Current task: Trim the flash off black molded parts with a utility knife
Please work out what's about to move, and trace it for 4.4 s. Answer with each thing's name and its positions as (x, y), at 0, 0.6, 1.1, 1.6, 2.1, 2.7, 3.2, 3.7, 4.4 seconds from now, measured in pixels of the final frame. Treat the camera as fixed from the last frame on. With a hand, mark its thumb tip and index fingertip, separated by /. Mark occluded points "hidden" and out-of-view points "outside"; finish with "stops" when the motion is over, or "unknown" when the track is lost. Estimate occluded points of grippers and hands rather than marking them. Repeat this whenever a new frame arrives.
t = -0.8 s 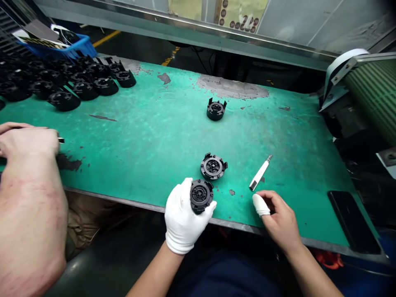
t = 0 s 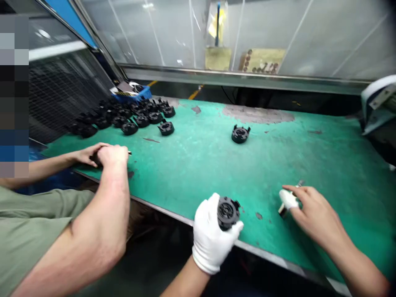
black round molded part: (227, 213) (252, 211) (249, 214) (248, 212) (247, 202) (247, 197) (245, 204) (230, 197) (250, 218)
white utility knife: (291, 199) (297, 199) (292, 210) (285, 224) (296, 202) (275, 200) (298, 180) (255, 202) (281, 214)
left hand: (236, 220)/(215, 194) (265, 229)/(241, 188) (255, 228)/(245, 190) (261, 229)/(246, 190) (242, 210)/(240, 180) (261, 213)/(242, 176) (248, 217)/(247, 181) (243, 210)/(222, 176) (258, 237)/(250, 194)
right hand: (288, 199)/(281, 185) (298, 205)/(293, 188) (307, 233)/(289, 212) (290, 229)/(274, 214) (302, 207)/(288, 196) (278, 203)/(264, 193) (300, 184)/(288, 177) (263, 206)/(248, 195) (287, 219)/(270, 206)

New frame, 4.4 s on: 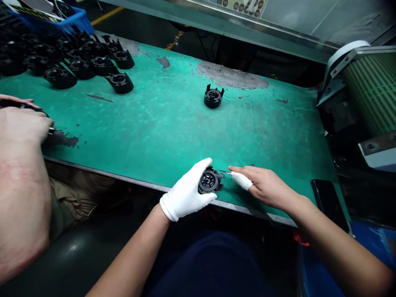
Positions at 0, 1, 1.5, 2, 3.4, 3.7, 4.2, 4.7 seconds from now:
black round molded part: (209, 181) (212, 180) (213, 182) (218, 182) stops
white utility knife: (236, 175) (230, 184) (239, 182) (231, 185) (232, 187) (235, 191) (235, 183) (237, 182)
left hand: (215, 196)/(211, 160) (226, 193)/(213, 163) (227, 194)/(215, 162) (234, 199)/(216, 160) stops
right hand: (240, 179)/(229, 170) (245, 191)/(230, 180) (244, 190)/(235, 178) (239, 190)/(228, 183) (239, 193)/(231, 192) (242, 196)/(232, 197) (244, 187)/(236, 186) (241, 186)/(243, 188)

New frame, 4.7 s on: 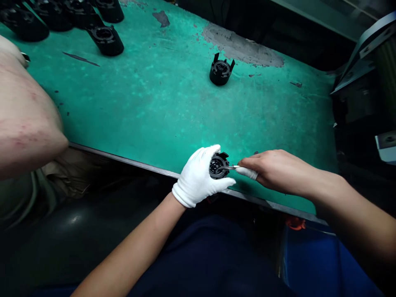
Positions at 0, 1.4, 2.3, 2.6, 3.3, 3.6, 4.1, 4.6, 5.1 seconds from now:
black round molded part: (218, 166) (219, 165) (218, 165) (218, 164) (218, 176) (207, 164) (212, 162) (212, 162) (208, 160)
white utility knife: (240, 168) (239, 158) (237, 158) (240, 171) (236, 169) (236, 158) (233, 165) (233, 174) (229, 172)
left hand: (234, 184)/(220, 147) (228, 175)/(219, 147) (227, 174)/(218, 149) (226, 174)/(217, 148) (231, 194)/(208, 162) (213, 187)/(188, 152) (221, 179)/(210, 145) (222, 178)/(211, 145) (224, 179)/(209, 146)
right hand: (244, 172)/(245, 174) (247, 159)/(234, 153) (251, 158)/(233, 156) (250, 171)/(235, 170) (235, 178)/(228, 170) (241, 168)/(229, 156) (243, 175)/(232, 161) (245, 183)/(228, 172) (244, 188)/(226, 176)

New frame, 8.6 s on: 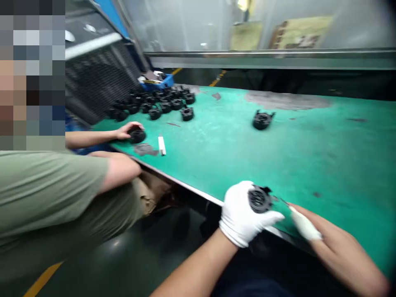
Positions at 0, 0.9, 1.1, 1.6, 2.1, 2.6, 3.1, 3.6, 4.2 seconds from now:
black round molded part: (260, 199) (260, 197) (261, 195) (253, 191) (259, 192) (258, 190) (262, 196) stops
white utility knife: (293, 210) (290, 219) (290, 215) (285, 206) (282, 202) (284, 200) (286, 216) (286, 215) (282, 215)
left hand: (289, 224)/(260, 194) (278, 209)/(256, 184) (278, 208)/(257, 184) (268, 210)/(261, 176) (270, 213)/(267, 179) (265, 206)/(265, 176) (280, 215)/(260, 181) stops
right hand: (307, 229)/(288, 210) (297, 224)/(287, 212) (297, 224)/(286, 211) (302, 214)/(285, 206) (298, 210)/(278, 200) (301, 206)/(284, 196) (306, 232)/(280, 216) stops

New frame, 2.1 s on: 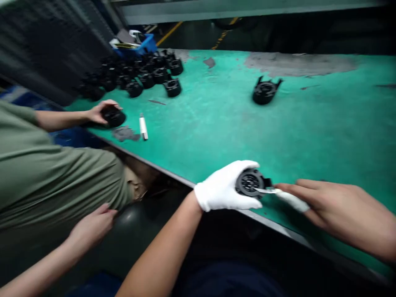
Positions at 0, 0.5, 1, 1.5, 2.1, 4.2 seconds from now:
black round molded part: (251, 183) (251, 180) (255, 188) (256, 188) (255, 188) (242, 182)
white utility knife: (278, 192) (280, 189) (281, 208) (281, 207) (276, 206) (267, 184)
left hand: (262, 209)/(262, 167) (257, 199)/(260, 164) (274, 210)/(254, 169) (274, 211)/(254, 168) (275, 210)/(254, 168) (259, 194)/(235, 163)
right hand: (296, 202)/(273, 190) (299, 197)/(280, 185) (303, 227)/(274, 208) (302, 228)/(273, 209) (301, 226)/(271, 206) (280, 198)/(265, 185)

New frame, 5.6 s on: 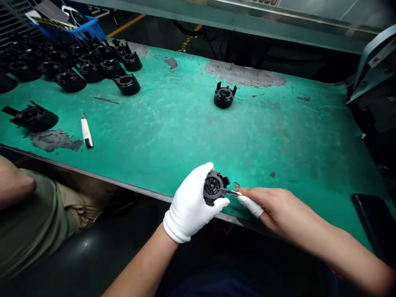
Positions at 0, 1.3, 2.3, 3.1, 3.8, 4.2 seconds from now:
black round molded part: (214, 188) (216, 195) (222, 193) (204, 182) (204, 177) (203, 178)
white utility knife: (240, 196) (240, 198) (229, 237) (266, 198) (239, 165) (229, 182)
left hand: (225, 199)/(212, 165) (239, 220)/(229, 177) (235, 206)/(215, 173) (200, 184)/(189, 152) (218, 188)/(198, 157) (218, 188)/(199, 158)
right hand: (257, 206)/(233, 194) (246, 205)/(232, 201) (232, 230)/(217, 245) (268, 204)/(252, 195) (249, 173)/(236, 164) (241, 186)/(227, 181)

